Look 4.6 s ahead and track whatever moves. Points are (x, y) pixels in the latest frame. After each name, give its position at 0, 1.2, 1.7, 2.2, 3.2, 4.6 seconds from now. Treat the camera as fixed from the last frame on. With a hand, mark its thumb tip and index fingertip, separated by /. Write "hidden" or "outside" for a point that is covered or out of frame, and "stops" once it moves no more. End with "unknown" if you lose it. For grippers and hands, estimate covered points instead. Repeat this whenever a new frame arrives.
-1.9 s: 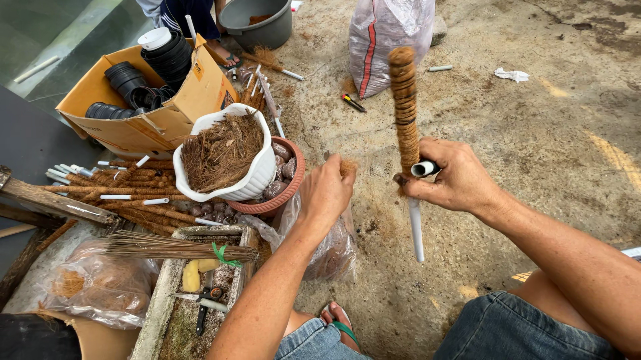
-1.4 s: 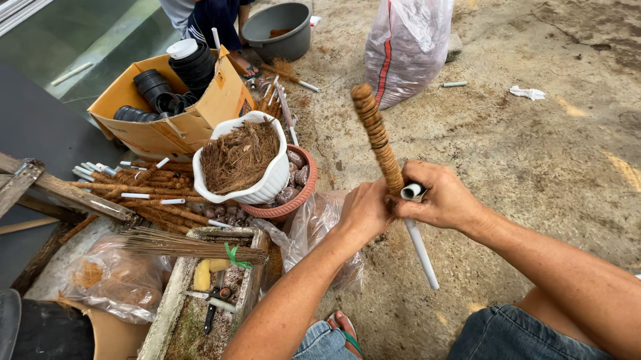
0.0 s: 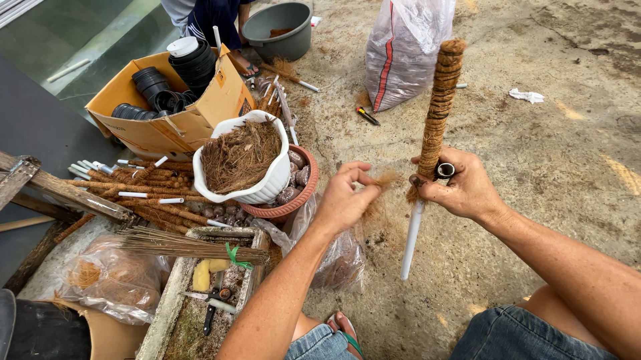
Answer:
white pipe wrapped in coconut fiber: (430, 157) (410, 187) (432, 167) (434, 171) (430, 168) (438, 171)
short pipe spool of black thread: (445, 170) (428, 209) (454, 175) (458, 171) (448, 193) (462, 184)
tuft of brown coconut fiber: (379, 184) (390, 199) (388, 195) (392, 194) (357, 172) (381, 170)
left hand: (376, 194)/(372, 193) (388, 200)/(394, 194) (394, 193)/(386, 165) (401, 190)/(406, 184) (360, 178)/(355, 155) (388, 177)/(388, 175)
right hand: (422, 185)/(416, 167) (405, 221)/(405, 202) (422, 190)/(422, 187) (428, 186)/(420, 185) (417, 204)/(424, 194) (421, 196)/(421, 191)

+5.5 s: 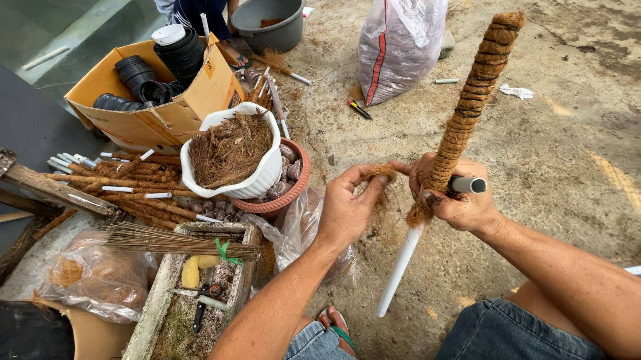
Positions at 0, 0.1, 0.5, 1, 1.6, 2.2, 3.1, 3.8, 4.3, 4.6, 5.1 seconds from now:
white pipe wrapped in coconut fiber: (444, 165) (449, 161) (458, 135) (463, 123) (447, 134) (440, 134) (439, 132) (431, 141) (431, 143) (433, 141) (434, 147)
short pipe spool of black thread: (467, 185) (468, 185) (464, 160) (465, 154) (456, 154) (449, 154) (446, 150) (440, 160) (441, 162) (443, 161) (443, 168)
tuft of brown coconut fiber: (380, 174) (374, 172) (370, 174) (376, 179) (402, 202) (413, 192) (415, 195) (396, 187) (395, 187) (398, 187) (395, 195)
left hand: (385, 180)/(389, 171) (377, 183)/(380, 174) (375, 181)/(378, 171) (380, 186)/(380, 174) (410, 211)/(395, 185) (399, 203)/(402, 201) (411, 207)/(413, 184) (404, 195)/(391, 176) (406, 195)/(401, 179) (408, 196)/(398, 178) (405, 200)/(401, 187)
right hand: (431, 197)/(430, 192) (430, 193)/(433, 190) (435, 165)/(441, 159) (440, 160)/(433, 141) (430, 159)/(427, 147) (427, 160)/(421, 153) (427, 157)/(424, 152) (417, 166)/(417, 161) (418, 169)/(416, 163) stops

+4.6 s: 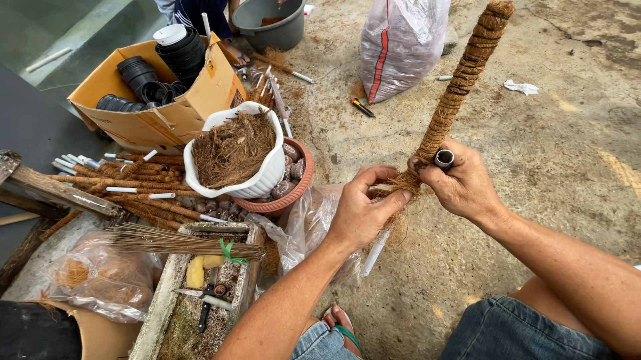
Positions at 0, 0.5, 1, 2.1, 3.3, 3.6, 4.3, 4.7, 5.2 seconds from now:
white pipe wrapped in coconut fiber: (434, 138) (435, 145) (413, 145) (432, 142) (440, 142) (438, 143) (447, 148) (467, 151) (482, 166)
short pipe spool of black thread: (444, 159) (444, 166) (474, 166) (461, 161) (463, 162) (464, 163) (468, 158) (472, 176) (478, 197)
tuft of brown coconut fiber: (399, 185) (396, 193) (385, 188) (405, 187) (398, 203) (397, 204) (399, 207) (400, 214) (400, 222)
left hand: (409, 194)/(399, 176) (406, 198)/(401, 185) (389, 188)/(392, 175) (409, 184)/(412, 172) (398, 182)/(404, 182) (398, 185)/(402, 178) (399, 188)/(403, 188) (404, 194)/(409, 194) (406, 205)/(413, 201)
right hand: (420, 167)/(415, 163) (420, 171)/(418, 165) (434, 169)/(441, 176) (423, 185)/(442, 175) (423, 193)/(436, 173) (425, 195)/(437, 173) (424, 203)/(428, 168) (429, 221)/(417, 180) (433, 234)/(412, 185)

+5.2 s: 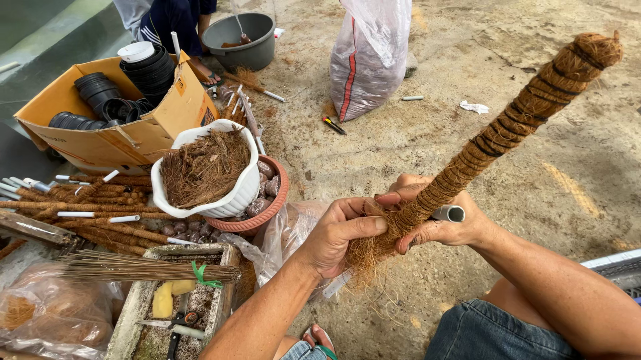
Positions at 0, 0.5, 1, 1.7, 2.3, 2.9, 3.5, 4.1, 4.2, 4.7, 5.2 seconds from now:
white pipe wrapped in coconut fiber: (449, 183) (446, 186) (408, 150) (424, 136) (432, 130) (427, 134) (421, 146) (416, 154) (413, 154) (396, 165) (394, 166)
short pipe spool of black thread: (447, 213) (450, 218) (426, 166) (440, 151) (450, 142) (446, 146) (443, 155) (439, 161) (435, 164) (417, 177) (414, 172)
tuft of brown coconut fiber: (376, 240) (371, 246) (369, 194) (370, 185) (373, 177) (377, 183) (386, 188) (381, 203) (382, 206) (374, 219) (371, 213)
left hand: (380, 223)/(386, 218) (380, 221)/(386, 217) (359, 188)/(362, 176) (376, 215)/(366, 168) (358, 205)/(352, 170) (321, 185)/(361, 190) (371, 241)/(383, 226) (373, 251)/(376, 244) (377, 258)/(382, 251) (389, 253)/(392, 234) (382, 245)/(386, 228)
right hand: (408, 250)/(385, 203) (405, 252)/(391, 217) (390, 184)/(386, 174) (404, 164)/(405, 165) (414, 150)/(408, 146) (412, 158)/(405, 153) (410, 170)/(408, 169) (402, 179)/(401, 177) (401, 183)/(400, 181) (387, 196)/(388, 192) (386, 192)/(392, 196)

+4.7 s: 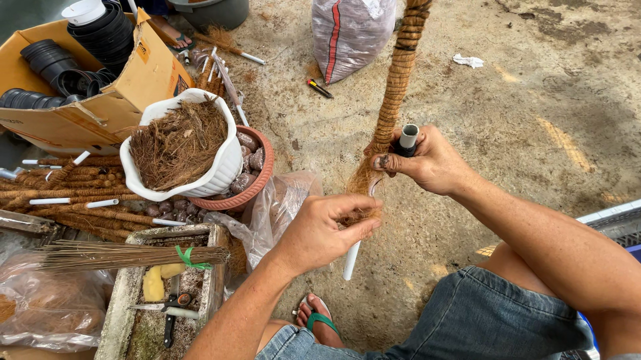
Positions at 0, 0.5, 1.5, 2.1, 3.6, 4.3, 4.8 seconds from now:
short pipe spool of black thread: (407, 141) (403, 136) (408, 129) (403, 130) (396, 143) (396, 146) (396, 154)
tuft of brown coconut fiber: (361, 190) (357, 183) (357, 167) (357, 166) (358, 176) (351, 171) (354, 173)
left hand: (377, 225)/(380, 205) (370, 217)/(374, 199) (363, 201)/(361, 177) (356, 207)/(381, 188) (366, 215)/(376, 210) (368, 212)/(368, 207) (369, 210)/(364, 200)
right hand: (375, 164)/(376, 160) (373, 160)/(380, 164) (374, 149)/(374, 151) (374, 150)/(369, 148) (372, 161)/(367, 157) (370, 164)/(369, 159) (371, 172)/(367, 160)

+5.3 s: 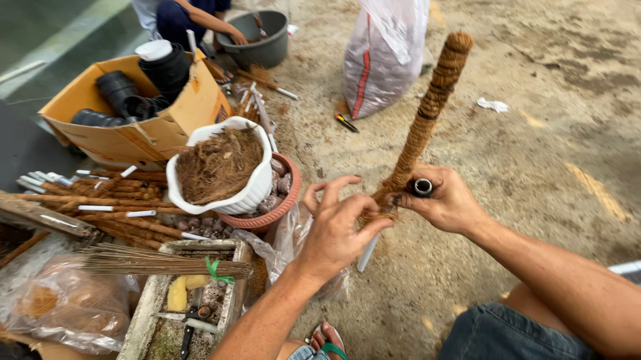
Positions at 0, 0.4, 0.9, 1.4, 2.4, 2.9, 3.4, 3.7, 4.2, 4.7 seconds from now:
white pipe wrapped in coconut fiber: (404, 168) (402, 166) (397, 170) (400, 168) (392, 177) (385, 176) (385, 177) (388, 176) (391, 173) (405, 164)
short pipe spool of black thread: (422, 187) (419, 191) (415, 190) (420, 188) (412, 194) (407, 196) (407, 203) (409, 201) (410, 190) (419, 180)
left hand: (392, 231)/(377, 214) (395, 232)/(383, 223) (395, 222)/(383, 214) (397, 217)/(384, 209) (396, 218)/(369, 180) (385, 217)/(366, 182) (384, 218)/(371, 184) (382, 216)/(372, 183) (377, 206)/(364, 176) (376, 207)/(362, 181)
right hand: (392, 202)/(391, 191) (389, 205)/(388, 191) (386, 203)/(384, 190) (387, 200)/(386, 191) (385, 210)/(382, 196) (391, 231)/(382, 198) (387, 232)/(381, 202) (389, 227)/(381, 199) (391, 215)/(383, 198) (397, 205)/(391, 197)

